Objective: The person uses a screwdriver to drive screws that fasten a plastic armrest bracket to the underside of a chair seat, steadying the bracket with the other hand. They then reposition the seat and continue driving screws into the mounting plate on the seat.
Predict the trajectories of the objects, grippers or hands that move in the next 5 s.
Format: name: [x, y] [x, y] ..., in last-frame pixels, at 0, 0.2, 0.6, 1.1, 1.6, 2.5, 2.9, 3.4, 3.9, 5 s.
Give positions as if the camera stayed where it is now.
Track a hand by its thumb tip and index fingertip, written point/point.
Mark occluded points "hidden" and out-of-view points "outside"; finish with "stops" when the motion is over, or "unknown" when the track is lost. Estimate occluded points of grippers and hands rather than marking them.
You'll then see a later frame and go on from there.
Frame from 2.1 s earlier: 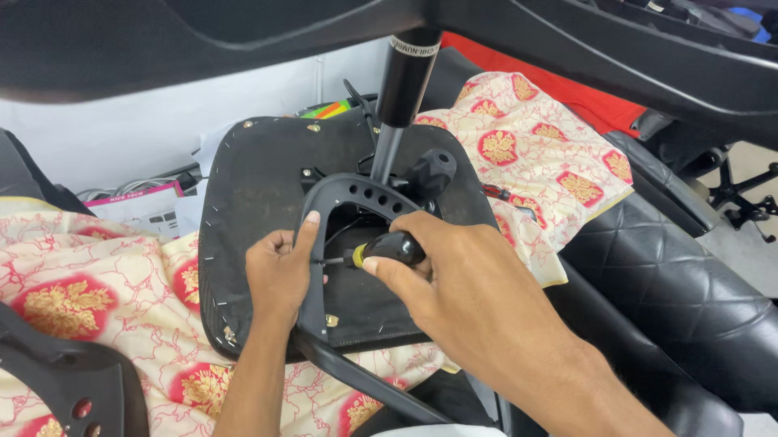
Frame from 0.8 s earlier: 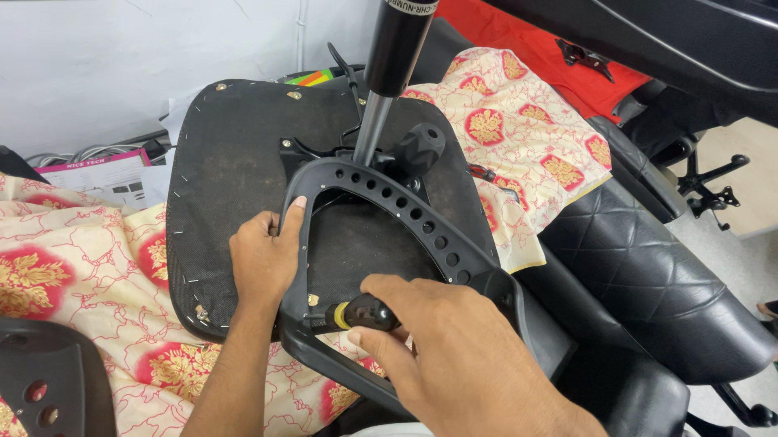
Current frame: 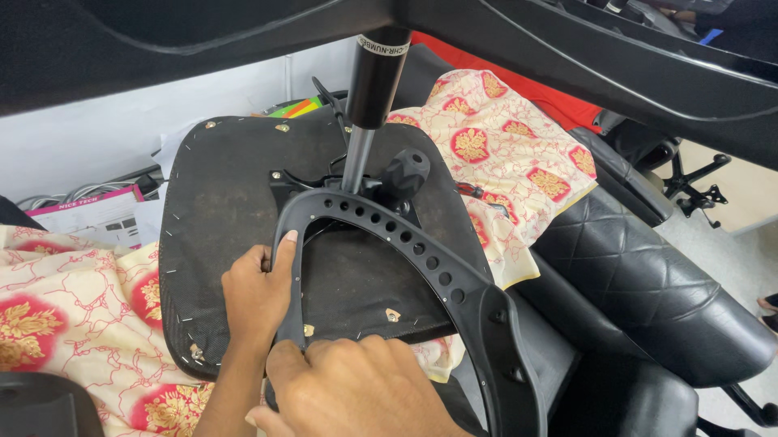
black and yellow screwdriver: [272, 391] [281, 382] [271, 370] [274, 379] [266, 376] [278, 368] [275, 362] [280, 355] [278, 358] [293, 331]
black plastic armrest bracket: [404, 240] [401, 236] [387, 237] [381, 233] [379, 234] [379, 234] [381, 234] [385, 238] [382, 236] [373, 234]
left hand: [292, 237]/[287, 272] [284, 257]/[258, 262] [270, 288]/[246, 306] [261, 271]/[249, 298] [260, 277]/[249, 300] [261, 276]/[250, 302] [262, 276]/[250, 303] [267, 281]/[254, 302] [265, 279]/[252, 304] [254, 281]/[258, 259]
right hand: [261, 423]/[309, 378] [270, 406]/[314, 371] [265, 405]/[303, 362] [276, 428]/[301, 354] [286, 400]/[309, 333] [311, 381]/[318, 350] [302, 400]/[302, 346] [307, 384]/[318, 334] [301, 392]/[343, 366] [305, 356]/[320, 309]

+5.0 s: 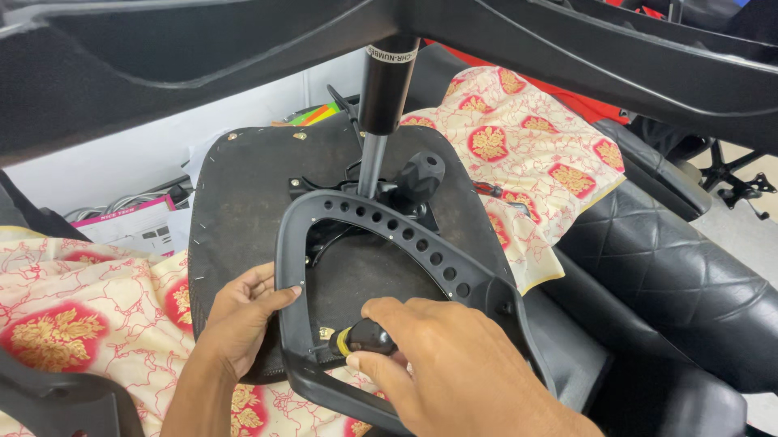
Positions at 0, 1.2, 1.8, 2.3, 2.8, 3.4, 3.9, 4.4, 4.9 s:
black and yellow screwdriver: [349, 341] hidden [298, 289] [304, 286] [312, 279] hidden hidden hidden [299, 285]
right hand: [364, 366]/[372, 318] [315, 335]/[314, 299] [300, 319]/[326, 291] [316, 316]/[339, 293] [309, 317]/[333, 282] [318, 316]/[340, 294] [318, 334]/[329, 291] [311, 323]/[328, 294] [312, 327]/[331, 291]

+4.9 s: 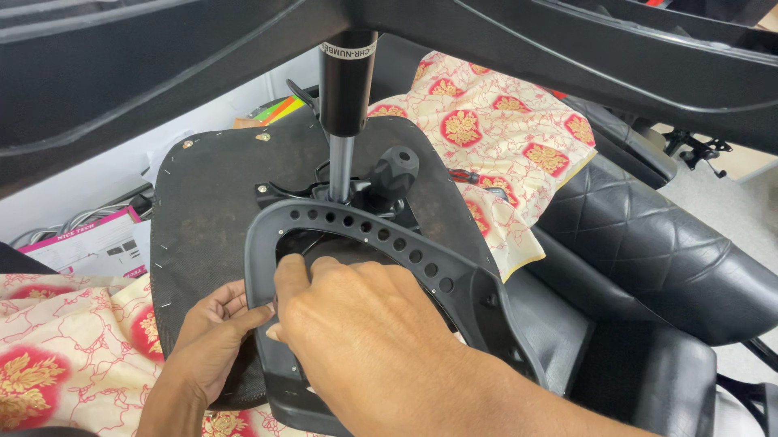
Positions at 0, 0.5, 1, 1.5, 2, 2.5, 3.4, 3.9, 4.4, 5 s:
black and yellow screwdriver: [277, 303] [282, 303] [288, 303] [281, 310] [325, 238] [312, 227] [284, 254] [286, 237] [351, 226] [376, 291]
black plastic armrest bracket: [383, 238] [384, 237] [383, 238] [383, 239] [296, 210] [285, 212] [289, 212] [287, 207] [323, 210] [370, 232]
left hand: [268, 309]/[271, 288] [268, 309]/[270, 285] [271, 310]/[270, 284] [271, 308]/[270, 283] [268, 267]/[265, 241] [267, 256]/[259, 220] [266, 259]/[261, 226] [266, 257]/[261, 226] [259, 255]/[265, 270] [237, 248]/[256, 297]
right hand: [297, 346]/[313, 305] [275, 342]/[315, 316] [284, 341]/[327, 319] [278, 347]/[330, 329] [318, 252]/[348, 235] [309, 243]/[339, 222] [297, 271]/[283, 242] [306, 274]/[314, 244] [380, 252]/[389, 246] [420, 330]/[384, 319]

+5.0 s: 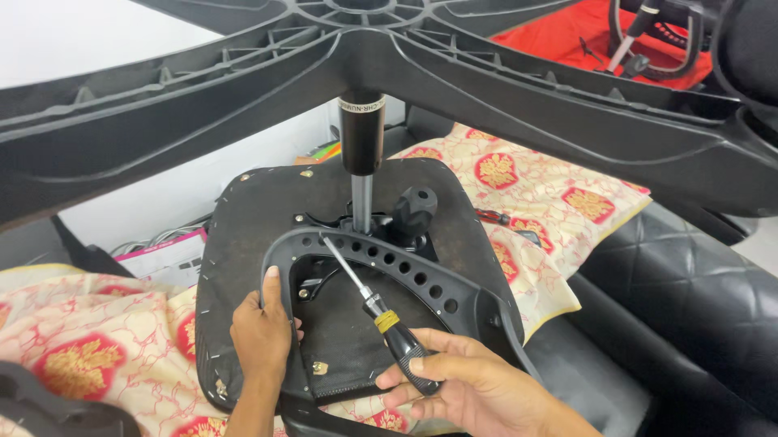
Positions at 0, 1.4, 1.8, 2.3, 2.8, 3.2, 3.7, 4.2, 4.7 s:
black and yellow screwdriver: [384, 319] [418, 345] [416, 334] [405, 327] [369, 325] [357, 323] [355, 315] [315, 271] [290, 248]
black plastic armrest bracket: [389, 261] outside outside outside stops
left hand: [271, 268]/[284, 313] outside outside [287, 364]/[267, 343] [294, 298]/[285, 293] [290, 297]/[283, 288] [291, 290]/[287, 288] stops
right hand: [420, 363]/[391, 348] [436, 378]/[433, 356] [424, 357]/[431, 362] [416, 351]/[426, 343] [381, 346]/[389, 329] [366, 347]/[379, 333] [362, 343]/[375, 323] [315, 286]/[325, 260] [290, 259]/[290, 206]

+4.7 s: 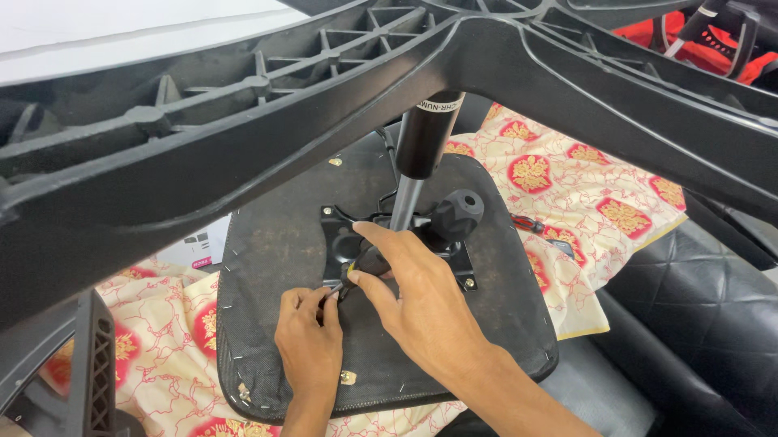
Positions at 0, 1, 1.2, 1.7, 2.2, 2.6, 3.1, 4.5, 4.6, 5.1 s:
black and yellow screwdriver: [360, 268] [346, 258] [342, 259] [335, 256] [339, 252] [337, 254] [338, 254] [386, 318] [390, 318] [394, 306]
left hand: [331, 296]/[327, 292] [338, 299]/[332, 290] [337, 299]/[331, 291] [334, 299]/[330, 290] [337, 296]/[332, 291] [334, 299]/[329, 289] [331, 302]/[327, 288] [321, 329]/[302, 313] [322, 335]/[301, 317] [371, 337]/[348, 322]
right hand: [359, 280]/[361, 226] [340, 276]/[339, 214] [336, 277]/[333, 220] [329, 270]/[323, 212] [332, 270]/[327, 214] [324, 236]/[324, 205] [319, 232]/[333, 196] [422, 334]/[417, 306] [424, 334]/[420, 304] [417, 329]/[422, 322]

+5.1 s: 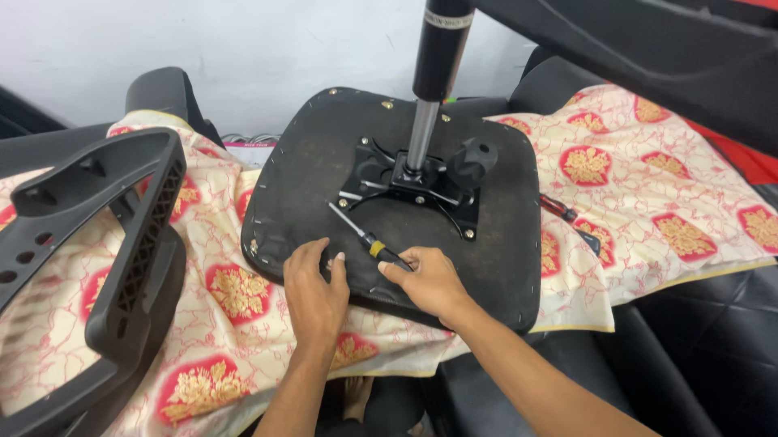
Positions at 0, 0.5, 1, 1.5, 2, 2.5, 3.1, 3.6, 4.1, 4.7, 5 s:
black and yellow screwdriver: [372, 245] [445, 263] [518, 266] [518, 257] [471, 237] [453, 221] [442, 220] [442, 231] [444, 209] [452, 218] [456, 219]
black office chair seat with base: [399, 198] [399, 198] [351, 223] [372, 226] [360, 233] stops
left hand: [339, 259]/[325, 243] [392, 282]/[377, 273] [401, 296]/[401, 318] [369, 303]/[362, 318] [418, 269]/[403, 249] [423, 262]/[412, 257] stops
right hand: [384, 269]/[396, 270] [466, 275]/[455, 267] [534, 248]/[532, 269] [526, 246]/[517, 247] [473, 226]/[488, 202] [446, 204]/[459, 178] [435, 203]/[447, 175] [432, 212]/[441, 175] [429, 217]/[440, 178] [451, 201]/[468, 174] [453, 202]/[467, 174]

